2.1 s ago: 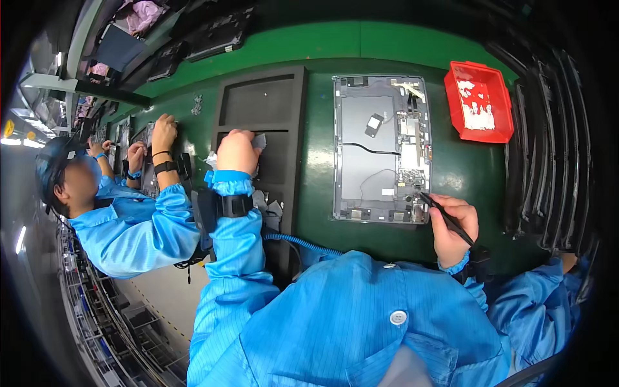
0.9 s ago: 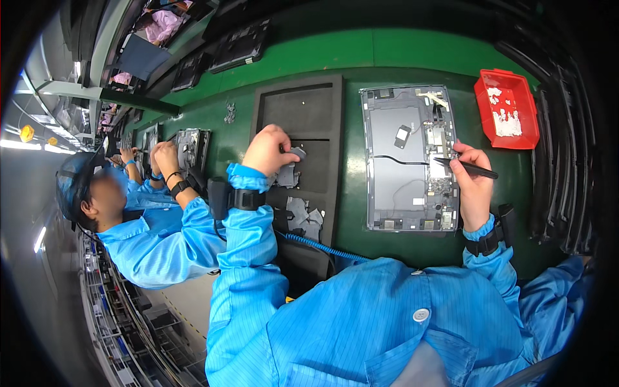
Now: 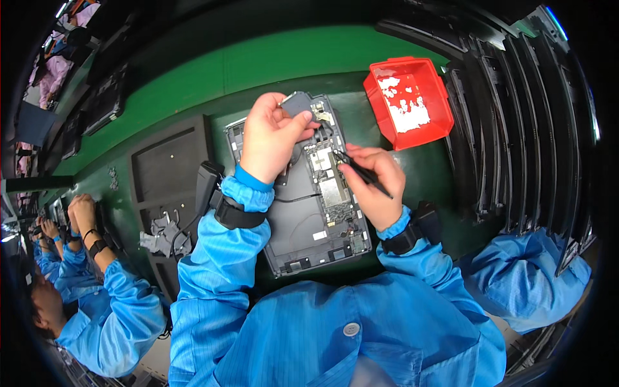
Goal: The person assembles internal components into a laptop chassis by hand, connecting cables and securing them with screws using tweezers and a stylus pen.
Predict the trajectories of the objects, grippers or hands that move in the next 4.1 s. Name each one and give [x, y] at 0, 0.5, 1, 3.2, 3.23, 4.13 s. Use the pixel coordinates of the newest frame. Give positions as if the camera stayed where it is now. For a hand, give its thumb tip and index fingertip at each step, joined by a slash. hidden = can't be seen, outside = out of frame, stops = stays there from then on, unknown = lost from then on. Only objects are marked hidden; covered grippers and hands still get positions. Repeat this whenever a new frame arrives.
black tweezers: [365, 174] [361, 179] [377, 161] [382, 179] [379, 182] [387, 177]
gray laptop chassis: [300, 189] [300, 189] [300, 189] [300, 189] [297, 184] [215, 39]
small gray fan with cable: [296, 104] [304, 116] [305, 118] [300, 115] [300, 115] hidden
left hand: [306, 113]/[298, 101] [311, 124]/[300, 107] [314, 125]/[300, 108] [262, 166]/[225, 138] [259, 170]/[225, 147] [176, 55]/[175, 56]
right hand: [343, 168]/[358, 163] [341, 168]/[357, 166] [360, 156]/[365, 153] [363, 170]/[363, 164] [359, 174]/[360, 168] [372, 165]/[377, 167]

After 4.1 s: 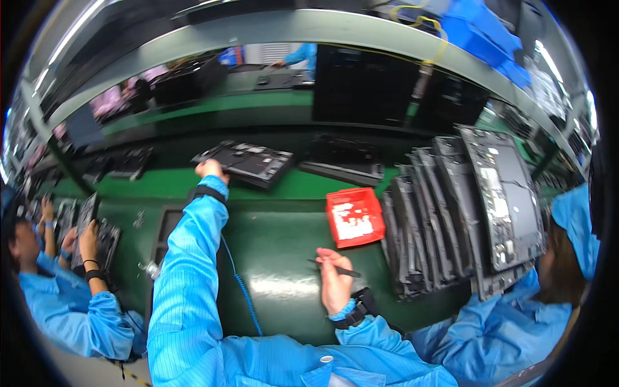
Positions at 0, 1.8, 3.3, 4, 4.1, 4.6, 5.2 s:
black tweezers: [338, 269] [333, 278] [304, 305] [364, 236] [376, 254] [337, 298] [333, 304]
gray laptop chassis: [244, 160] [222, 176] stops
gray laptop chassis: [343, 157] [277, 147] [280, 265] stops
left hand: [215, 160]/[213, 159] [217, 120]/[222, 124] [298, 293]/[299, 288] [301, 299]/[303, 295] [299, 299]/[303, 295] [300, 297]/[301, 294] [298, 307]/[304, 301]
right hand: [327, 260]/[330, 261] [319, 269]/[324, 270] [309, 299]/[309, 296] [354, 231]/[360, 234] [359, 247]/[358, 252] [323, 302]/[327, 294] [319, 304]/[326, 299]

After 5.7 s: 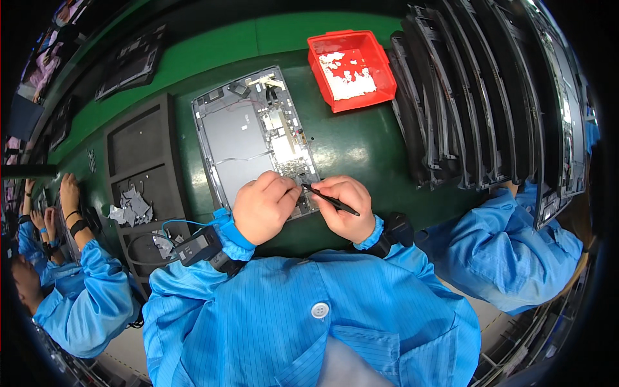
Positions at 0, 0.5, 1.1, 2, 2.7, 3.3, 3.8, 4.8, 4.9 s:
black tweezers: [332, 200] [335, 202] [335, 201] [354, 174] [314, 129] [330, 124] [328, 123] stops
small gray fan with cable: hidden hidden hidden [139, 188] [253, 89] [256, 92] [257, 90] [263, 90] [263, 90]
left hand: [290, 202]/[297, 189] [290, 202]/[298, 189] [291, 205]/[296, 195] [137, 186]/[113, 167] [262, 85]/[261, 79] [266, 92]/[268, 84] [268, 91]/[269, 82] [269, 98]/[262, 85] [271, 97]/[265, 84]
right hand: [316, 195]/[324, 193] [318, 199]/[331, 196] [319, 199]/[330, 196] [338, 174]/[350, 167] [298, 128]/[308, 120] [313, 123]/[322, 119] [314, 122]/[321, 118] [308, 122]/[317, 121] [308, 122]/[317, 122]

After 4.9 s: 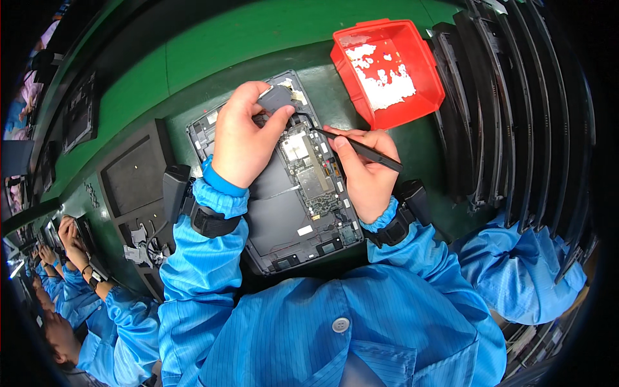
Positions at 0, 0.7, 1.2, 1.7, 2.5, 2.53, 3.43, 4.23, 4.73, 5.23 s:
black tweezers: [358, 148] [357, 150] [350, 160] [352, 155] [348, 164] [348, 164] [352, 159] [363, 151] [362, 154] [358, 156]
right hand: [337, 143]/[349, 142] [335, 142]/[347, 147] [327, 148]/[340, 148] [329, 147]/[343, 147] [326, 151]/[343, 154] [326, 151]/[344, 154] [330, 149]/[344, 148] [343, 150]/[353, 142] [341, 147]/[352, 148] [334, 145]/[345, 150]

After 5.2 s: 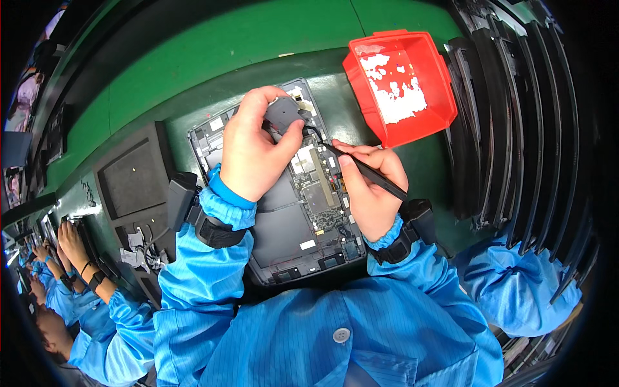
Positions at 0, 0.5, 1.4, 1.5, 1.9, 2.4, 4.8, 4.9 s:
black tweezers: [366, 171] [366, 171] [356, 178] [355, 181] [350, 186] [354, 181] [406, 199] [426, 209]
left hand: [296, 124]/[285, 97] [295, 124]/[283, 96] [291, 121]/[283, 96] [292, 123]/[282, 96] [304, 135]/[284, 92] [304, 139]/[282, 92] [178, 6]/[169, 10] outside
right hand: [342, 159]/[353, 165] [342, 160]/[355, 166] [333, 163]/[347, 165] [333, 165]/[346, 166] [330, 168]/[344, 171] [331, 168]/[347, 167] [393, 186]/[389, 176] [416, 194]/[421, 180]

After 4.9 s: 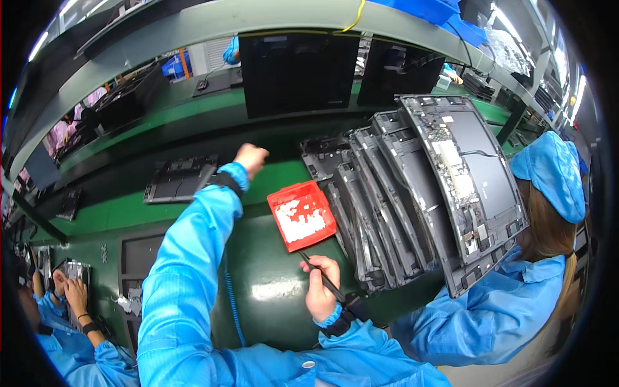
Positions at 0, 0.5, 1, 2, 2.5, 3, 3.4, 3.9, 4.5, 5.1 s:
black tweezers: [322, 277] [306, 270] [299, 273] [300, 285] [289, 297] [287, 287] [318, 232] [303, 298] [299, 305] [295, 312]
gray laptop chassis: [326, 155] [339, 154] [292, 130] [244, 278] [239, 273] stops
left hand: [265, 153]/[261, 156] [310, 154]/[303, 159] [250, 127]/[252, 114] [247, 234]/[251, 229] [272, 296]/[271, 292] [268, 295]/[268, 291] [269, 301]/[270, 297] [266, 302]/[269, 294] [268, 311]/[271, 304] [266, 311]/[270, 301]
right hand: [312, 268]/[313, 259] [297, 265]/[301, 252] [291, 268]/[294, 254] [293, 279]/[290, 277] [279, 297]/[279, 294] [286, 280]/[287, 277] [310, 229]/[315, 227] [287, 302]/[291, 293] [285, 306]/[291, 299] [283, 309]/[287, 306]

